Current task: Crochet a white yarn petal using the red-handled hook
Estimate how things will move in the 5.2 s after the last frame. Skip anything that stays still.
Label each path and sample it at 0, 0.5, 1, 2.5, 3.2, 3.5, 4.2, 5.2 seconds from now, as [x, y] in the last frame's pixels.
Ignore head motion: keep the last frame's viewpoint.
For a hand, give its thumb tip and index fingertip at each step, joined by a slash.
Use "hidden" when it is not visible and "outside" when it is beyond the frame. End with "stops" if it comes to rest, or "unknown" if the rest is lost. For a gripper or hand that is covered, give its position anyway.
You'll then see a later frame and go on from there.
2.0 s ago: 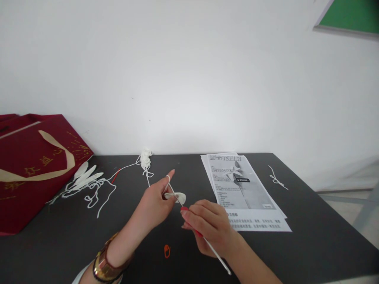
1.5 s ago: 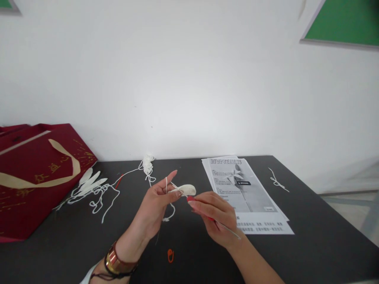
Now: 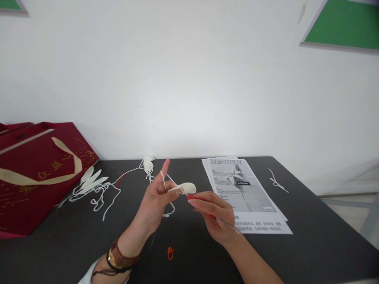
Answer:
red-handled crochet hook: [203, 207] [198, 212] [208, 210] [206, 188] [202, 192] [194, 214] [207, 197] [212, 199]
white crocheted petal with wire: [187, 189] [185, 190] [185, 193] [189, 193] [187, 194] [191, 194] [184, 207] [179, 228]
left hand: [182, 188]/[168, 162] [183, 189]/[168, 161] [183, 192]/[173, 163] [188, 194]/[184, 171] [189, 190]/[180, 170] [186, 191]/[181, 172] [181, 203]/[184, 175] [175, 221]/[191, 192]
right hand: [201, 208]/[189, 203] [195, 212]/[185, 205] [201, 207]/[193, 202] [207, 184]/[201, 185] [201, 191]/[196, 189] [192, 215]/[184, 204] [205, 197]/[200, 196] [213, 197]/[208, 200]

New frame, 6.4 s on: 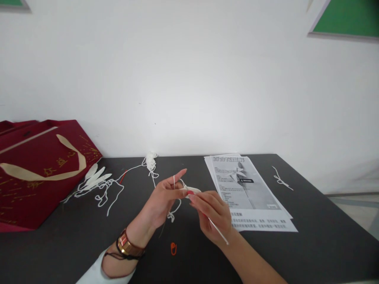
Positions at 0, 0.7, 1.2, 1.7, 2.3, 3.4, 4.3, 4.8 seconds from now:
red-handled crochet hook: [201, 209] [210, 192] [214, 196] [215, 199] [202, 189] [202, 191] stops
white crocheted petal with wire: [192, 192] [186, 208] [181, 224] [176, 238] [189, 202] [193, 203] stops
left hand: [190, 191]/[188, 170] [181, 205]/[190, 176] [175, 219]/[193, 188] [173, 230]/[192, 203] [190, 202]/[194, 181] [194, 194]/[195, 189] [191, 195]/[191, 179] [190, 193]/[191, 179]
right hand: [199, 205]/[190, 198] [212, 192]/[206, 191] [217, 195]/[212, 196] [218, 194]/[213, 199] [204, 183]/[200, 186] [191, 194]/[194, 191] [191, 195]/[196, 192] [192, 194]/[197, 192]

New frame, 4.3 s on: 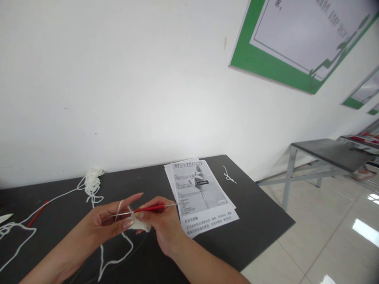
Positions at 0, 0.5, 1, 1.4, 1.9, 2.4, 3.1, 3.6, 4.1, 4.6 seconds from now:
left hand: [135, 216]/[141, 194] [134, 214]/[141, 195] [134, 212]/[135, 186] [138, 209]/[135, 183] [136, 210]/[132, 181] [133, 210]/[135, 183] [134, 209]/[131, 182] [136, 207]/[130, 182] [135, 208]/[127, 180] [132, 209]/[126, 180]
right hand: [134, 216]/[142, 210] [134, 215]/[143, 210] [135, 215]/[142, 211] [136, 212]/[143, 210] [137, 211]/[140, 209] [137, 213]/[141, 212] [136, 211]/[140, 210] [137, 211]/[140, 211] [142, 203]/[140, 206] [148, 198]/[146, 201]

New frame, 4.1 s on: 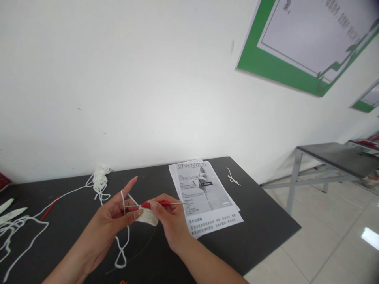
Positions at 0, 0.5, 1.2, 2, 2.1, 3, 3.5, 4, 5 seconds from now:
red-handled crochet hook: [155, 204] [155, 202] [156, 202] [154, 201] [154, 201] [153, 222] [158, 201] [165, 202] [169, 205]
white crocheted petal with wire: [147, 217] [146, 217] [147, 216] [148, 213] [149, 214] [149, 206] [145, 220] [144, 235] [143, 236]
left hand: [144, 207]/[135, 179] [141, 207]/[134, 179] [143, 206]/[134, 179] [143, 208]/[133, 178] [143, 208]/[133, 178] [141, 205]/[135, 180] [139, 214]/[140, 183] [140, 227]/[146, 191] [140, 228]/[146, 192]
right hand: [151, 202]/[148, 204] [156, 197]/[153, 199] [149, 204]/[152, 200] [159, 195]/[153, 200] [159, 194]/[155, 198] [153, 220]/[143, 214] [163, 194]/[159, 197] [169, 191]/[166, 199] [173, 197]/[168, 204]

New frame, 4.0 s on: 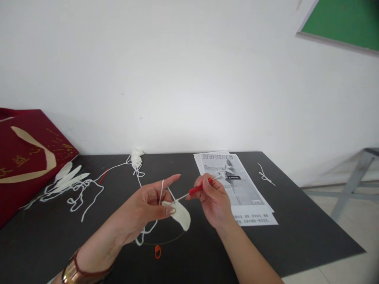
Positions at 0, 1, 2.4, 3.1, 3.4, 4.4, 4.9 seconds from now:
red-handled crochet hook: [200, 188] [206, 192] [195, 208] [201, 208] [210, 198] [204, 184] [206, 186]
white crocheted petal with wire: [181, 215] [179, 215] [179, 185] [179, 186] [180, 199] stops
left hand: [178, 207]/[179, 175] [177, 208]/[179, 176] [170, 186]/[161, 163] [172, 185]/[167, 161] [175, 195]/[177, 172] [175, 198]/[180, 192] [176, 196]/[178, 176]
right hand: [204, 178]/[201, 185] [209, 185]/[204, 191] [190, 208]/[181, 202] [194, 206]/[187, 201] [206, 198]/[200, 196] [208, 175]/[203, 181] [210, 178]/[205, 185]

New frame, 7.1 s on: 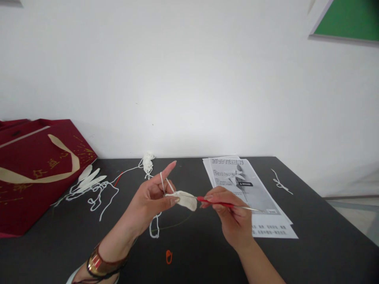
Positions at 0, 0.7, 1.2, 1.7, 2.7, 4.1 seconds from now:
red-handled crochet hook: [216, 203] [215, 191] [205, 189] [198, 217] [218, 199] [216, 200]
white crocheted petal with wire: [186, 200] [188, 201] [189, 193] [192, 194] [183, 220] [188, 218]
left hand: [180, 196]/[176, 163] [182, 199]/[184, 173] [185, 196]/[183, 170] [185, 193]/[182, 170] [175, 210]/[188, 180] [184, 211]/[187, 176]
right hand: [212, 203]/[208, 201] [219, 185]/[213, 190] [210, 183]/[204, 184] [197, 217]/[188, 208] [221, 199]/[215, 199] [218, 199]/[213, 199]

